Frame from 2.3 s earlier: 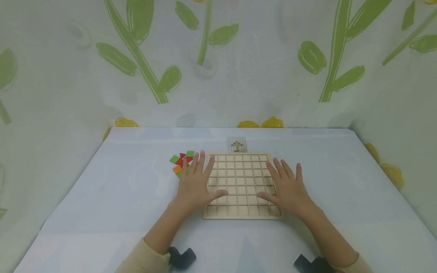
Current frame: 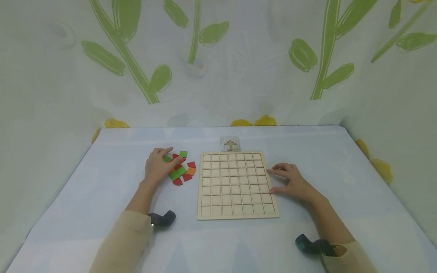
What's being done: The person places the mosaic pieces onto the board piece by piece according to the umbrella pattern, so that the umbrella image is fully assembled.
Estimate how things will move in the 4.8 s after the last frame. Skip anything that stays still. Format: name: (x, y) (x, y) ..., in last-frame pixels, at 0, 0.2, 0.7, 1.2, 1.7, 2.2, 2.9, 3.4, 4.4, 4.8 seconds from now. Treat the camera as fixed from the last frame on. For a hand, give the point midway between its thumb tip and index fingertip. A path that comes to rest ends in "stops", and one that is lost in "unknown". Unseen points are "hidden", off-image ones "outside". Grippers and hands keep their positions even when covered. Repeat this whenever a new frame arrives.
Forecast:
red triangle mosaic piece: (175, 155) (175, 155) (175, 155) (176, 155) (175, 155) (176, 154) (176, 154) (179, 153) (196, 155) (204, 156)
left hand: (174, 153) (173, 153) (172, 153) (172, 154) (172, 155) (173, 153) (175, 154) (177, 152) (195, 155) (202, 157)

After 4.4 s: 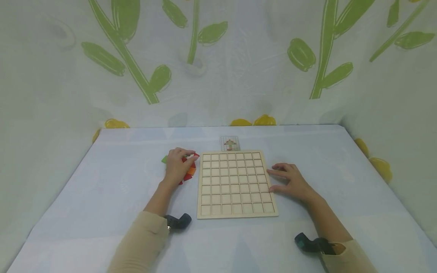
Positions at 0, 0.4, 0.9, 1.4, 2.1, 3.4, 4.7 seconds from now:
red triangle mosaic piece: (196, 155) (204, 156) (216, 158) (225, 160) (234, 162) stops
left hand: (194, 155) (202, 157) (215, 159) (225, 160) (233, 164) (232, 163) (208, 164)

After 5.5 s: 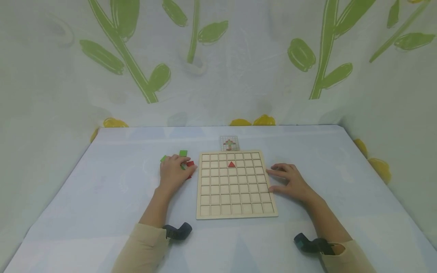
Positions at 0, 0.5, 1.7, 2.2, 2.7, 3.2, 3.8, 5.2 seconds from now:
red quarter-circle mosaic piece: (190, 163) (191, 163) (193, 165) (197, 164) (203, 164) (213, 166) (219, 170) (224, 171)
left hand: (191, 163) (191, 162) (193, 165) (198, 165) (204, 165) (215, 166) (221, 170) (222, 169)

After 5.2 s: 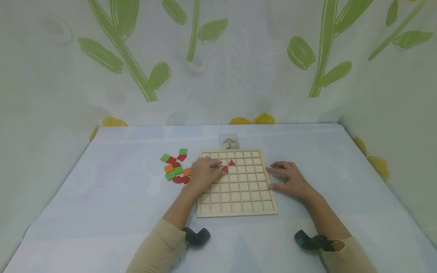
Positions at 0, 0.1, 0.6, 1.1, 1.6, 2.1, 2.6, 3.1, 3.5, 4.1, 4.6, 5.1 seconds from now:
red quarter-circle mosaic piece: (182, 158) (182, 158) (182, 158) (182, 158) (182, 158) (182, 158) (182, 158) (186, 159) (190, 160) (193, 160) (199, 158) (206, 161)
left hand: (223, 168) (221, 167) (211, 163) (202, 159) (191, 156) (180, 157) (180, 159) (183, 159) (187, 160) (190, 161) (198, 159) (205, 161)

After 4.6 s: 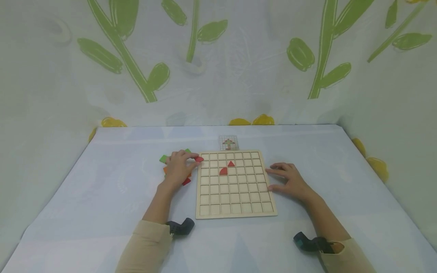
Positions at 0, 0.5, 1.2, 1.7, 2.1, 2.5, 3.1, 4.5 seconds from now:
red quarter-circle mosaic piece: (199, 159) (205, 162) (220, 164) (229, 167) (235, 170) (239, 170) stops
left hand: (197, 160) (204, 162) (219, 165) (229, 168) (235, 170) (239, 170) (241, 171) (235, 171)

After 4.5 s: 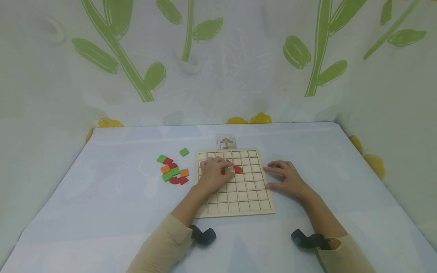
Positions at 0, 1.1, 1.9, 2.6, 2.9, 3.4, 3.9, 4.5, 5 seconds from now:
red quarter-circle mosaic piece: (183, 180) (183, 180) (183, 180) (183, 180) (183, 180) (183, 180) (184, 180) (188, 183) (191, 184)
left hand: (233, 169) (229, 165) (225, 167) (212, 169) (203, 170) (190, 176) (182, 180) (186, 185) (190, 186)

